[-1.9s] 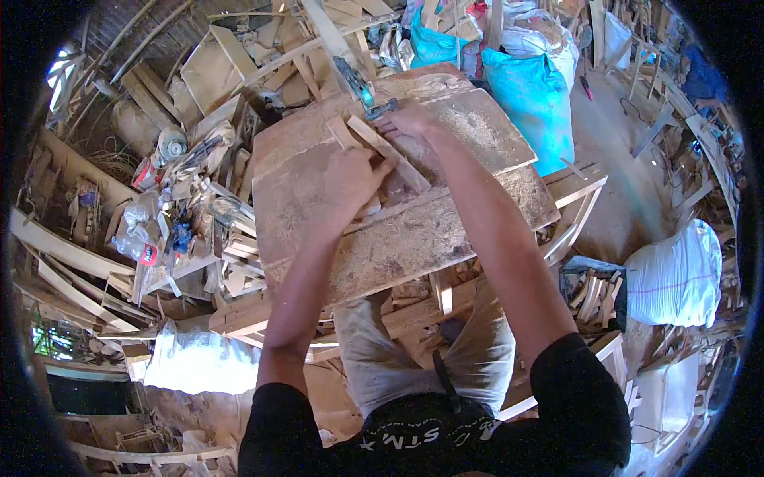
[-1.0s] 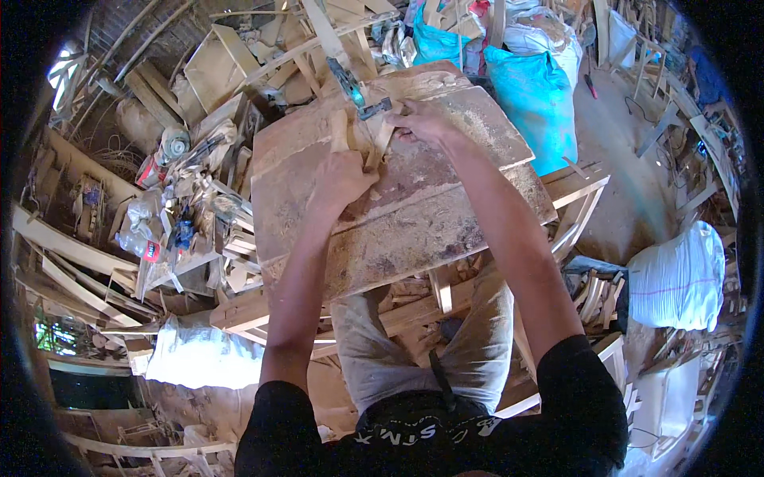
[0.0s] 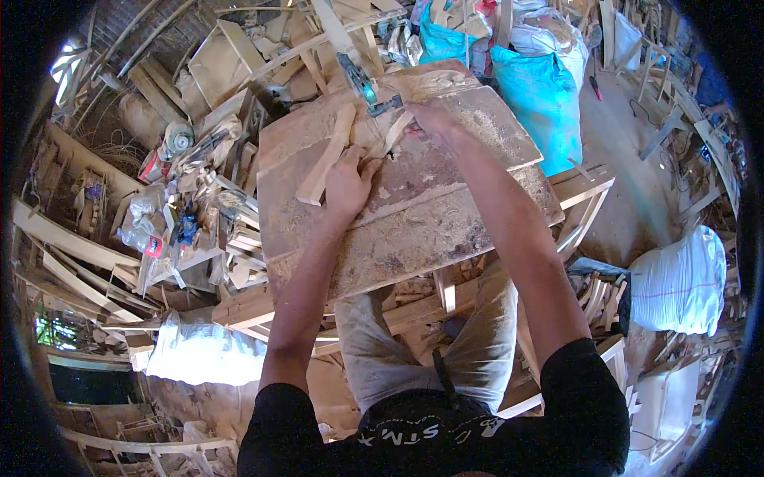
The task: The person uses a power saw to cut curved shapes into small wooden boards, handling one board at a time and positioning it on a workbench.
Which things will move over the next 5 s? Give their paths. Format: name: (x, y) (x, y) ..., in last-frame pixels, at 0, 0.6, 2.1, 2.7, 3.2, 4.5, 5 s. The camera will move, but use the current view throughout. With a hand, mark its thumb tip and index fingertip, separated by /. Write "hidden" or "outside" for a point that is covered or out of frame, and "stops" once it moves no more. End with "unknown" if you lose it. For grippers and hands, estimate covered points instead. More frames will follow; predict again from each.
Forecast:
curved wooden board: (331, 154) (331, 154) (356, 174) (388, 159) (386, 152) stops
left hand: (378, 162)/(364, 155) (372, 159)/(361, 156) (347, 134)/(351, 118) (372, 120)/(367, 111) (373, 117)/(362, 107) (375, 109)/(363, 104) (380, 112)/(366, 107)
right hand: (404, 101)/(402, 113) (417, 112)/(415, 114) (474, 276)/(482, 265) (404, 219)/(403, 188) (403, 209)/(396, 180) (403, 195)/(396, 169) (411, 199)/(402, 174)

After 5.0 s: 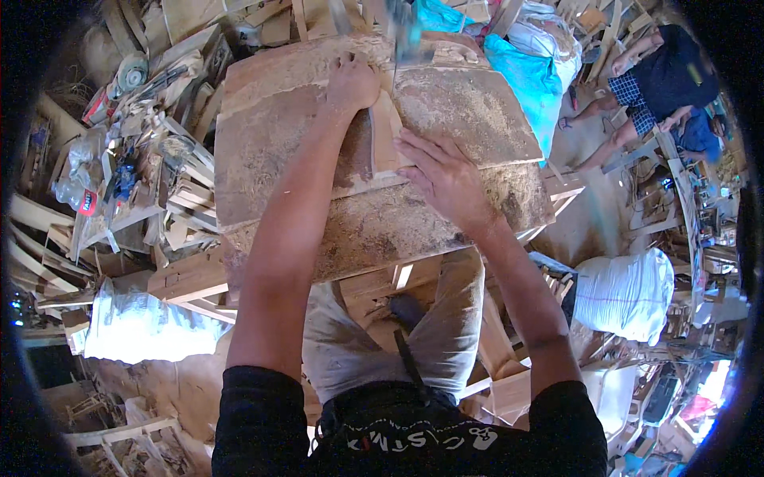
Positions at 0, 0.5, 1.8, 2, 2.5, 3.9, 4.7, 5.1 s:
curved wooden board: (383, 116) (380, 113) (377, 97) stops
left hand: (375, 68)/(358, 61) (369, 70)/(356, 58) (368, 65)/(353, 56) (365, 65)/(351, 50) (364, 72)/(352, 58) (350, 82)/(327, 76) (354, 75)/(330, 66) (354, 73)/(333, 63)
right hand: (406, 173)/(402, 144) (407, 168)/(400, 138) (404, 122)/(408, 112) (392, 123)/(403, 113) (404, 115)/(414, 99) (413, 108)/(404, 93) (412, 104)/(407, 94) (410, 102)/(403, 93)

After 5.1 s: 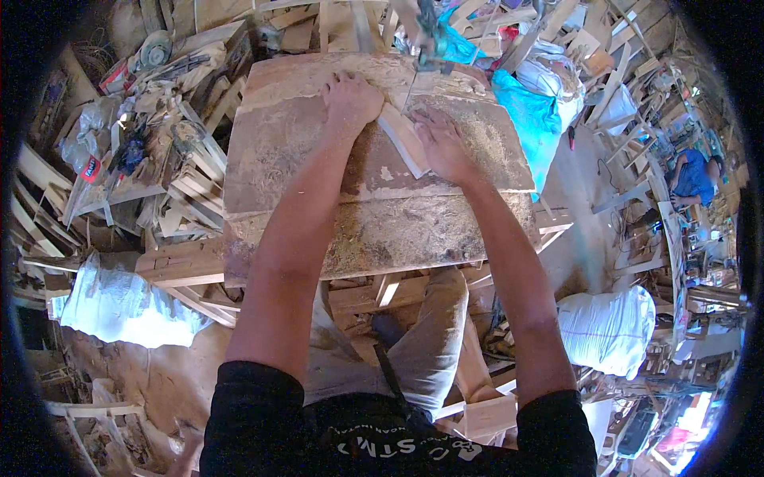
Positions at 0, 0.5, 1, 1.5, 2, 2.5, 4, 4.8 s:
left hand: (372, 91)/(354, 79) (369, 86)/(355, 71) (370, 84)/(356, 73) (373, 83)/(361, 71) (375, 80)/(365, 66) (379, 92)/(372, 84) (391, 90)/(374, 72) (385, 85)/(368, 71)
right hand: (420, 125)/(414, 116) (417, 124)/(413, 114) (416, 124)/(413, 113) (416, 124)/(418, 112) (415, 124)/(418, 111) (407, 137)/(417, 118) (427, 117)/(428, 105) (423, 117)/(425, 105)

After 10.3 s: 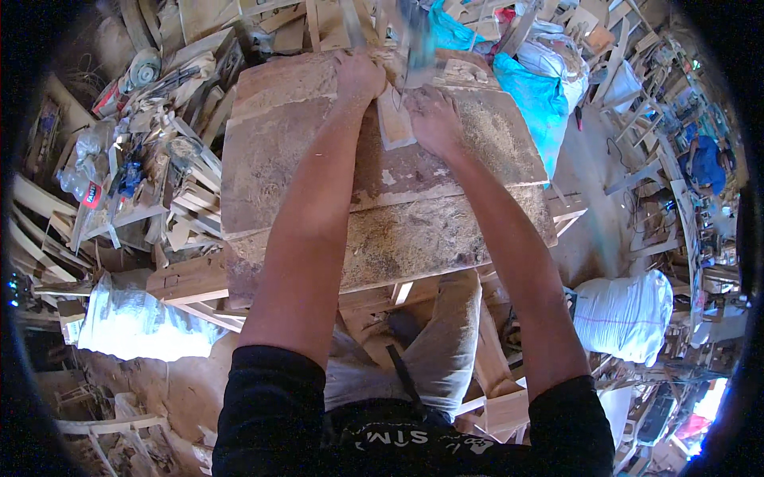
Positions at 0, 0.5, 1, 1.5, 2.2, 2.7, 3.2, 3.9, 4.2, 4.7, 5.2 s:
curved wooden board: (389, 100) (388, 99) (386, 96) (390, 93) (388, 91) (382, 91) (372, 86) (381, 85) (365, 83) (281, 85) (227, 186)
left hand: (379, 65)/(356, 52) (379, 61)/(358, 56) (379, 61)/(361, 50) (380, 58)/(361, 48) (380, 56)/(358, 45) (375, 56)/(357, 47) (366, 52)/(353, 45) (378, 51)/(367, 47) (364, 52)/(353, 43) (267, 36)/(260, 21) (185, 124)/(194, 99)
right hand: (406, 102)/(411, 93) (405, 98)/(410, 92) (405, 95)/(410, 91) (406, 94)/(412, 91) (399, 89)/(407, 84) (398, 87)/(400, 80) (388, 85)/(389, 73) (395, 83)/(397, 73) (393, 85)/(399, 71) (387, 91)/(403, 80) (474, 150)/(474, 130)

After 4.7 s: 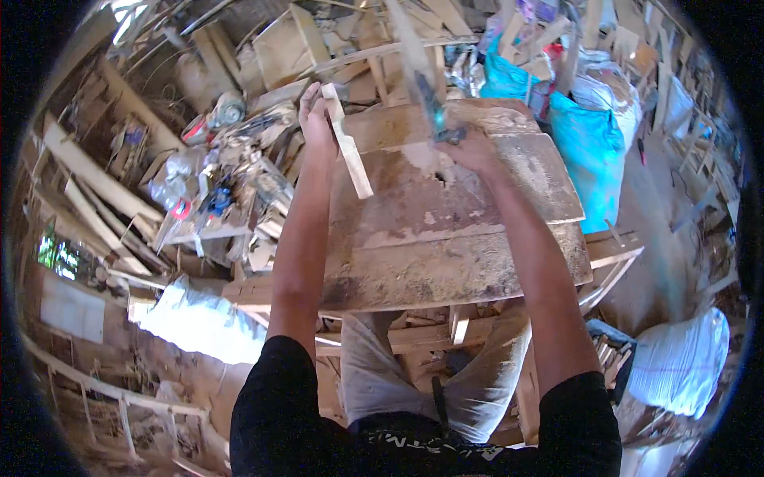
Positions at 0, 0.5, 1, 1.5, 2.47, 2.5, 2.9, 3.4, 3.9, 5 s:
curved wooden board: (344, 138) (298, 217) (318, 255) (368, 226) (379, 190) (380, 190) (381, 185) (379, 184) stops
small thin wooden offcut: hidden (510, 182) (577, 308) hidden hidden hidden hidden hidden hidden hidden
left hand: (328, 97)/(321, 84) (266, 167)/(272, 149) (293, 217)/(281, 191) (320, 250)/(303, 226) (349, 212)/(344, 193) (351, 210)/(345, 190) (352, 205)/(346, 184) stops
right hand: (434, 142)/(450, 130) (513, 191)/(512, 172) (601, 315)/(621, 313) (519, 336)/(516, 330) (377, 169)/(383, 149) (378, 168)/(385, 147) (378, 162)/(387, 139) (378, 159)/(386, 139) (380, 158)/(388, 137) (379, 157)/(385, 132)

